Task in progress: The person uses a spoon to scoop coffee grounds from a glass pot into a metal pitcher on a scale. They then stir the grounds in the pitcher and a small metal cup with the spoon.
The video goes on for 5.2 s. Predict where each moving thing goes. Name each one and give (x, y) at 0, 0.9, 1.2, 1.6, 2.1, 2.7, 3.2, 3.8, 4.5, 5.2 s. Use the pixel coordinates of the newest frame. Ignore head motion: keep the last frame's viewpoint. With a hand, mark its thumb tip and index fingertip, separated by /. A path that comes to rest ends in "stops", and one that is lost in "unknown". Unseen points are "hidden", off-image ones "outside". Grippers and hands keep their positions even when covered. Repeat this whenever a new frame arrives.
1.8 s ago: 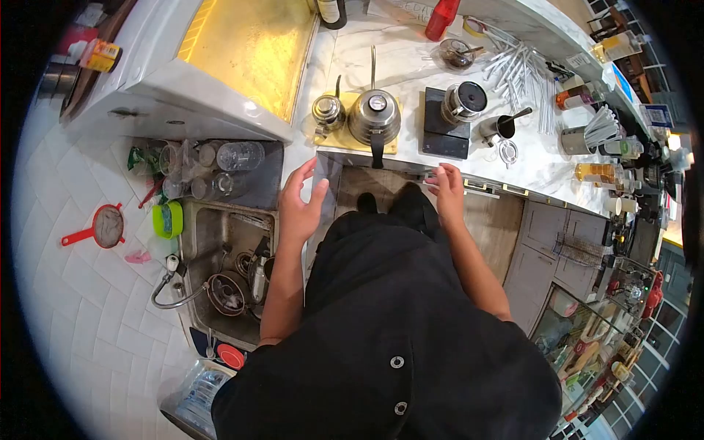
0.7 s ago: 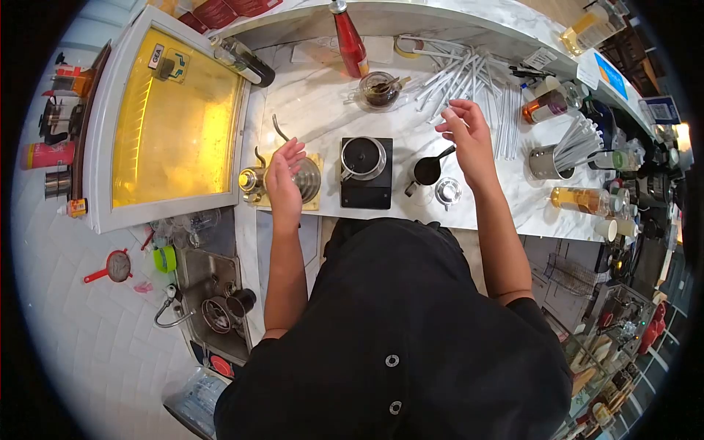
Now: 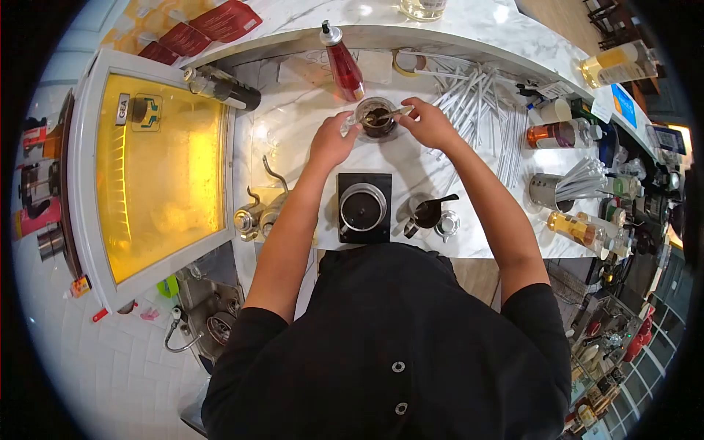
glass teapot with coffee grounds: (376, 117) (374, 127) (382, 161) (350, 205) (317, 233) (293, 249) (294, 245) (317, 236) (336, 213) (313, 191)
silver metal spoon: (395, 112) (403, 120) (430, 181) (387, 265) (338, 297) (317, 307) (315, 304) (354, 275) (373, 233) (384, 226)
left hand: (358, 123)/(351, 110) (346, 132)/(344, 140) (347, 182)/(348, 185) (314, 240)/(313, 240) (281, 273)/(280, 263) (264, 287)/(261, 279) (265, 284)/(262, 276) (288, 273)/(281, 264) (312, 242)/(302, 239) (290, 218)/(289, 217)
right hand: (396, 116)/(404, 104) (414, 126)/(410, 116) (444, 191)/(449, 183) (403, 275)/(405, 281) (353, 308)/(343, 323) (333, 315)/(319, 331) (332, 310)/(320, 328) (372, 282)/(369, 282) (399, 235)/(391, 234) (425, 236)/(418, 236)

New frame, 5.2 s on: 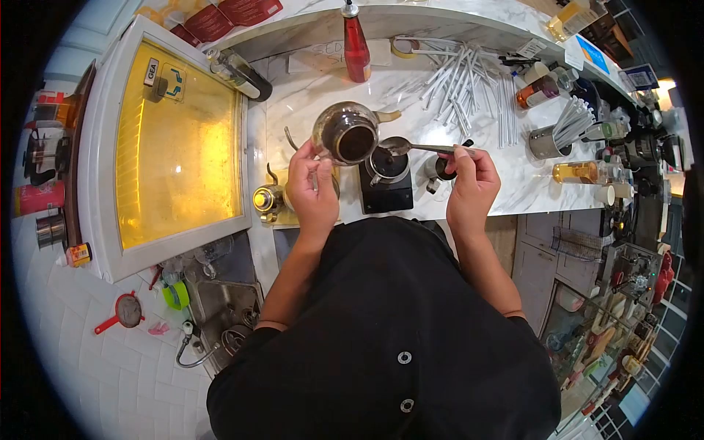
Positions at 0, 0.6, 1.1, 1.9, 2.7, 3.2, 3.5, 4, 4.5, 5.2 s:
glass teapot with coffee grounds: (347, 133) (338, 135) (361, 146) (362, 148) (360, 147) (362, 144) (365, 144) (364, 145) (370, 146) (352, 137)
silver metal spoon: (420, 147) (422, 151) (400, 184) (392, 192) (389, 192) (393, 189) (397, 185) (398, 183) (397, 172) (403, 152)
left hand: (327, 158)/(324, 160) (317, 161)/(317, 162) (336, 180)/(329, 180) (337, 184)/(331, 183) (335, 183)/(328, 183) (337, 179)/(329, 180) (339, 176)/(332, 178) (340, 176)/(334, 178) (355, 176)/(343, 179) (339, 168)/(329, 173)
right hand: (459, 147)/(452, 151) (449, 172)/(449, 164) (415, 198)/(417, 192) (403, 211)/(405, 200) (402, 208)/(401, 199) (406, 204)/(405, 195) (411, 198)/(409, 191) (408, 193)/(413, 187) (417, 174)/(414, 177) (439, 149)/(436, 159)

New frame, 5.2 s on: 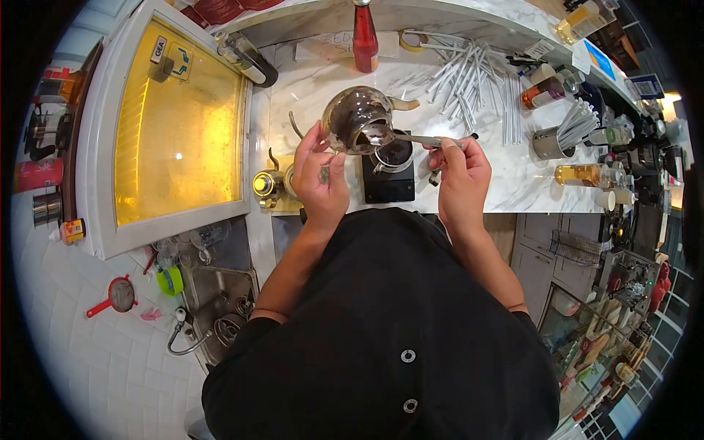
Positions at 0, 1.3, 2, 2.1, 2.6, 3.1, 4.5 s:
glass teapot with coffee grounds: (359, 120) (363, 142) (351, 160) (352, 162) (379, 162) (373, 153) (365, 142)
silver metal spoon: (409, 137) (398, 189) (388, 205) (388, 206) (413, 203) (401, 177) (422, 171)
left hand: (344, 150)/(333, 156) (335, 181)/(326, 177) (327, 201)/(320, 198) (330, 202)/(322, 199) (366, 202)/(349, 201) (363, 191)/(349, 195) (352, 181)/(343, 180)
right hand: (446, 136)/(442, 146) (405, 200)/(412, 202) (399, 219)/(402, 221) (398, 221)/(402, 224) (426, 211)/(430, 215) (430, 170)/(428, 180) (437, 184)/(447, 185)

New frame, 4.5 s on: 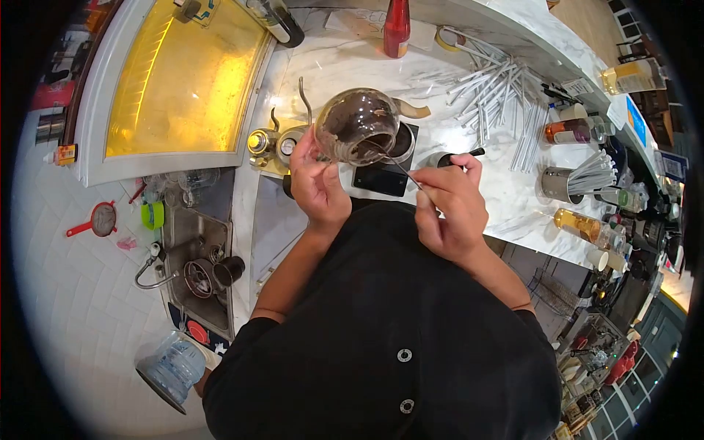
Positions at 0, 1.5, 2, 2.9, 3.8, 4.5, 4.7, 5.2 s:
glass teapot with coffee grounds: (357, 125) (375, 132) (375, 131) (380, 135) (372, 139) (373, 138) (374, 138) (379, 131)
silver metal spoon: (404, 172) (418, 176) (401, 184) (409, 180) (408, 188) (405, 193) (406, 194) (409, 176)
left hand: (333, 162)/(326, 158) (349, 168)/(336, 166) (347, 170)/(338, 166) (361, 173)/(344, 172) (336, 187)/(326, 169) (334, 184)/(325, 171) (337, 184)/(327, 168) (347, 172)/(335, 159)
right hand: (417, 189)/(426, 194) (427, 195)/(437, 200) (410, 202)/(419, 203) (411, 194)/(422, 201) (413, 207)/(430, 220) (407, 215)/(429, 226) (410, 212)/(430, 223) (420, 189)/(434, 197)

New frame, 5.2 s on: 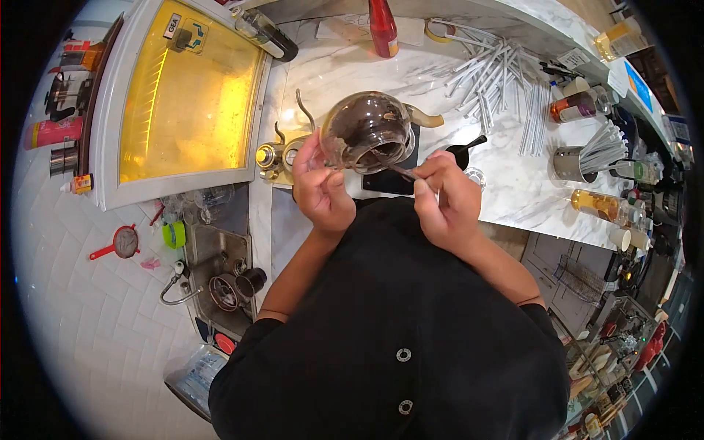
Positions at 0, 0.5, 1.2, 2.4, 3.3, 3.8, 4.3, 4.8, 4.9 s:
glass teapot with coffee grounds: (366, 131) (372, 133) (349, 124) (337, 137) (346, 134) (357, 137) (359, 139) (331, 129) (329, 129)
silver metal spoon: (400, 170) (401, 150) (403, 142) (382, 181) (385, 179) (388, 171) (398, 153) (419, 144) (420, 141)
left hand: (340, 174)/(329, 164) (348, 166)/(341, 164) (329, 155)/(326, 152) (319, 183)/(310, 165) (321, 175)/(316, 171) (334, 174)/(326, 169) (338, 169)/(333, 165) (314, 159)/(315, 156) (313, 158)/(314, 156)
right hand: (414, 182)/(427, 189) (427, 141)/(426, 152) (444, 137)/(442, 147) (393, 197)/(408, 201) (395, 194)/(410, 200) (410, 180)/(420, 188) (438, 148)/(434, 157) (465, 149)/(459, 155) (462, 146)/(455, 150)

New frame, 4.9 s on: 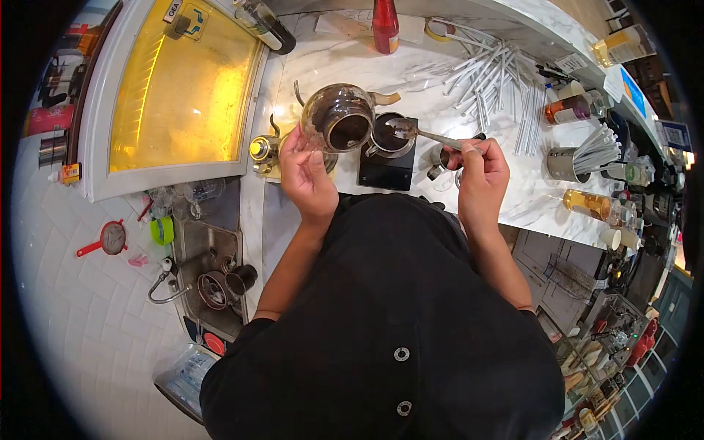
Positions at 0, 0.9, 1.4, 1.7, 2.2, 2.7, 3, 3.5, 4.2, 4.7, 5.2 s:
glass teapot with coffee grounds: (339, 118) (360, 115) (360, 74) (382, 69) (379, 79) stops
silver metal spoon: (427, 134) (371, 130) (380, 70) (394, 55) (388, 61) stops
black spoon: (479, 137) (479, 137) (479, 137) (479, 137) (479, 137) (479, 137) (476, 139) (461, 158) (427, 141) (392, 136) (387, 132)
left hand: (315, 149)/(315, 147) (327, 135)/(326, 136) (328, 78)/(332, 89) (354, 62)/(355, 70) (357, 72)/(357, 79) (352, 77)/(341, 78) (341, 129)/(337, 122) (336, 147)/(339, 144) (366, 147)/(361, 139) (373, 148)/(373, 150) (372, 149)/(374, 157)
right hand: (467, 142)/(460, 145) (391, 137)/(400, 139) (472, 141)/(474, 141) (513, 152)/(511, 145) (505, 160)/(520, 142) (505, 153)/(513, 141) (471, 139)/(485, 132) (464, 157)/(464, 152) (449, 177)/(450, 168) (407, 156)/(403, 145) (404, 155)/(398, 144)

